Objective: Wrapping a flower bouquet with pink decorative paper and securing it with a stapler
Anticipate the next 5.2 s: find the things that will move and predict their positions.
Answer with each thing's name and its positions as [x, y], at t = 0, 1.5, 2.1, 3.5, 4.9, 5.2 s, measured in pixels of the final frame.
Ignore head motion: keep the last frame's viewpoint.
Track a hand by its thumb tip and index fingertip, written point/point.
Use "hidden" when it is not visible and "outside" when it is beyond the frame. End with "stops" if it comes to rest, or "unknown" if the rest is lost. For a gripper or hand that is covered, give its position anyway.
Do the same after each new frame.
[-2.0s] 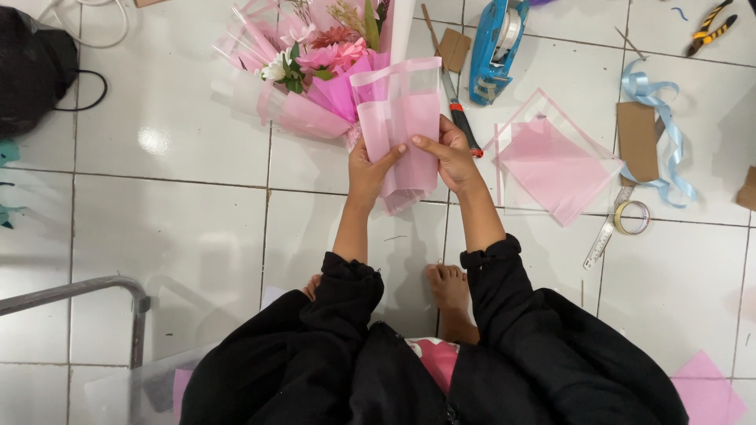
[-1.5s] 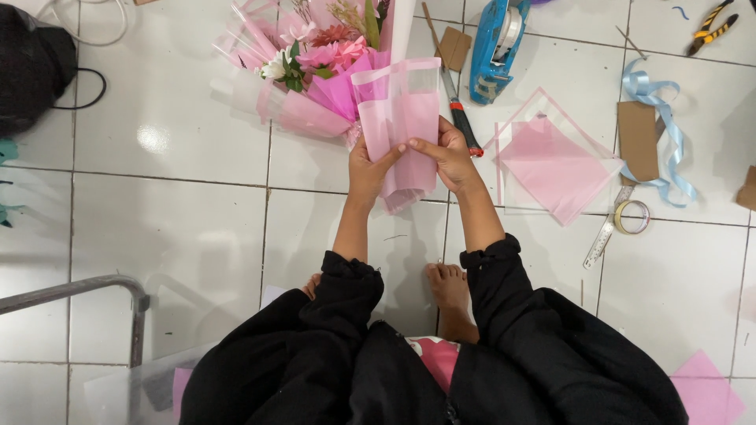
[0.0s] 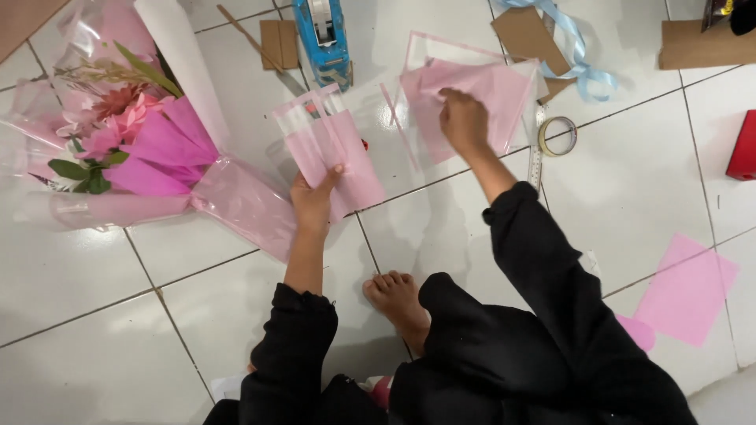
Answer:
pleated pink wrapping paper: [328, 153] [243, 173] [247, 172] outside [29, 295] [32, 298]
green stapler: hidden hidden [57, 282] [151, 304] [122, 320] [144, 309]
flat pink sheet with clear border: [470, 100] [421, 151] stops
left hand: [345, 165]/[332, 163] [261, 183]/[250, 181] [270, 185]/[254, 182] outside/[4, 326] [47, 296]/[51, 293] [51, 299]/[53, 293]
right hand: [447, 110]/[440, 94] [302, 218]/[300, 209] [306, 217]/[307, 208] [178, 301]/[181, 280] [120, 316]/[123, 313] [136, 311]/[140, 307]

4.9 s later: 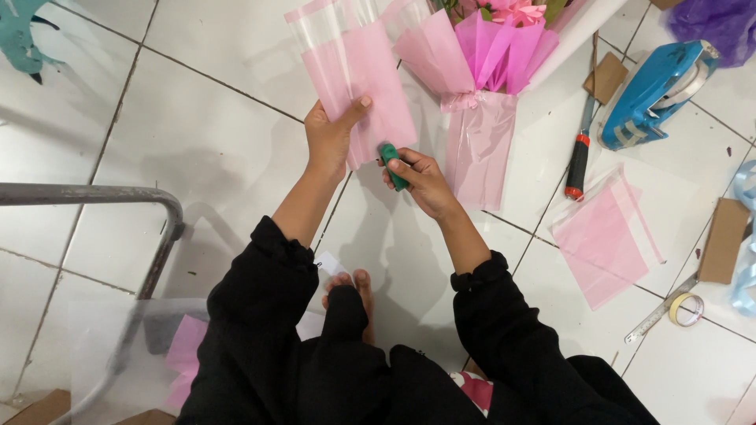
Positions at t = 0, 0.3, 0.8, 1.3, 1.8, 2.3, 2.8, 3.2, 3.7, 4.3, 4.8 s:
pleated pink wrapping paper: [353, 83] [349, 86] [353, 106] [338, 82] [482, 75] [613, 87] [562, 133] [558, 134] [582, 137] [572, 126] [561, 121]
pink flower bouquet: [490, 65] [490, 65] [490, 65] [490, 65] [490, 65] [486, 48] [492, 102] [505, 109] [504, 105] [495, 105] [492, 106]
green stapler: [393, 166] [392, 170] [381, 178] [377, 192] stops
left hand: [372, 98]/[356, 95] [369, 103]/[353, 96] [355, 145]/[346, 144] [351, 131]/[336, 117] [463, 136]/[452, 105] [514, 153]/[473, 115] [510, 210]/[480, 170] [522, 174]/[508, 151] [535, 184]/[529, 162] [512, 172]/[524, 142] [509, 163]/[507, 148]
right hand: [389, 161]/[384, 159] [386, 166]/[383, 164] [373, 164]/[366, 169] [375, 156]/[389, 143] [472, 123]/[485, 91] [586, 122]/[602, 100] [546, 159]/[549, 138] [543, 162]/[547, 141] [552, 167]/[559, 145] [542, 155]/[548, 138] [540, 159]/[552, 140]

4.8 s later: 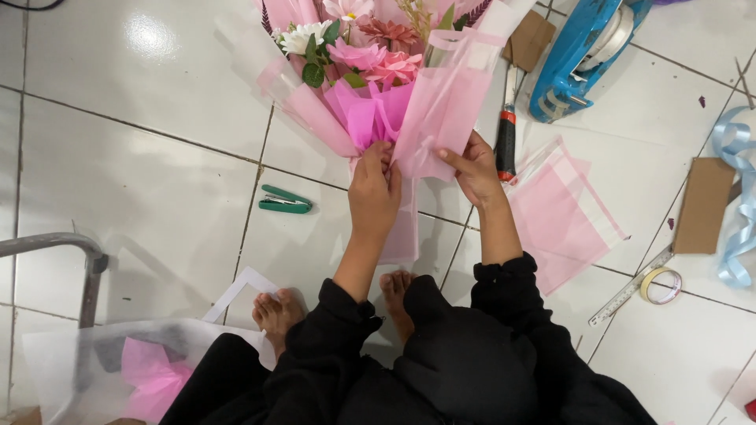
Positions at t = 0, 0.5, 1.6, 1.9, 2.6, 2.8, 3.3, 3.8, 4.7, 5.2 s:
pleated pink wrapping paper: [446, 106] [445, 105] [456, 95] [456, 96] [455, 103] [457, 103] [462, 111] [456, 110] [454, 114] [449, 110]
left hand: [394, 162]/[385, 146] [390, 164]/[394, 163] [400, 163]/[406, 151] [410, 169]/[408, 151] [418, 161]/[403, 158] [416, 164]/[404, 164] [420, 166]/[406, 170] [422, 166]/[405, 163] [413, 173]/[411, 155] [400, 171]/[404, 154]
right hand: [436, 149]/[449, 127] [440, 159]/[445, 147] [432, 145]/[433, 141] [434, 144]/[435, 141] [436, 152]/[449, 134] [454, 143]/[467, 117] [444, 147]/[452, 115] [444, 135]/[447, 111] [445, 148]/[444, 127] [461, 166]/[466, 140]

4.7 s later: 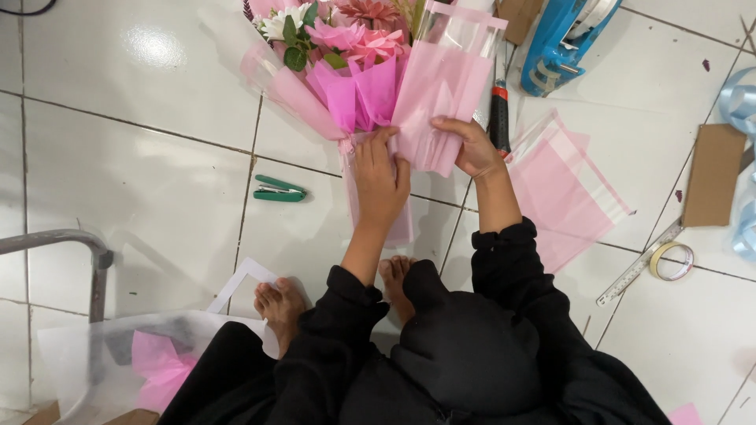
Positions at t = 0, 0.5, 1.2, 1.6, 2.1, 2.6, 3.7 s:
pleated pink wrapping paper: [442, 91] [435, 86] [430, 75] [432, 75] [436, 83] [424, 94] [409, 94]
pink flower bouquet: [359, 80] [360, 78] [359, 75] [359, 75] [361, 74] [351, 76] [338, 79]
left hand: [400, 151]/[397, 132] [388, 151]/[390, 132] [386, 140]/[386, 123] [387, 140]/[390, 134] [405, 137]/[385, 141] [392, 139]/[369, 140] [373, 137]/[352, 146]
right hand: [437, 128]/[435, 108] [452, 143]/[456, 116] [434, 120]/[441, 121] [416, 130]/[428, 122] [414, 139]/[418, 136] [404, 136]/[404, 128] [385, 137]/[382, 138]

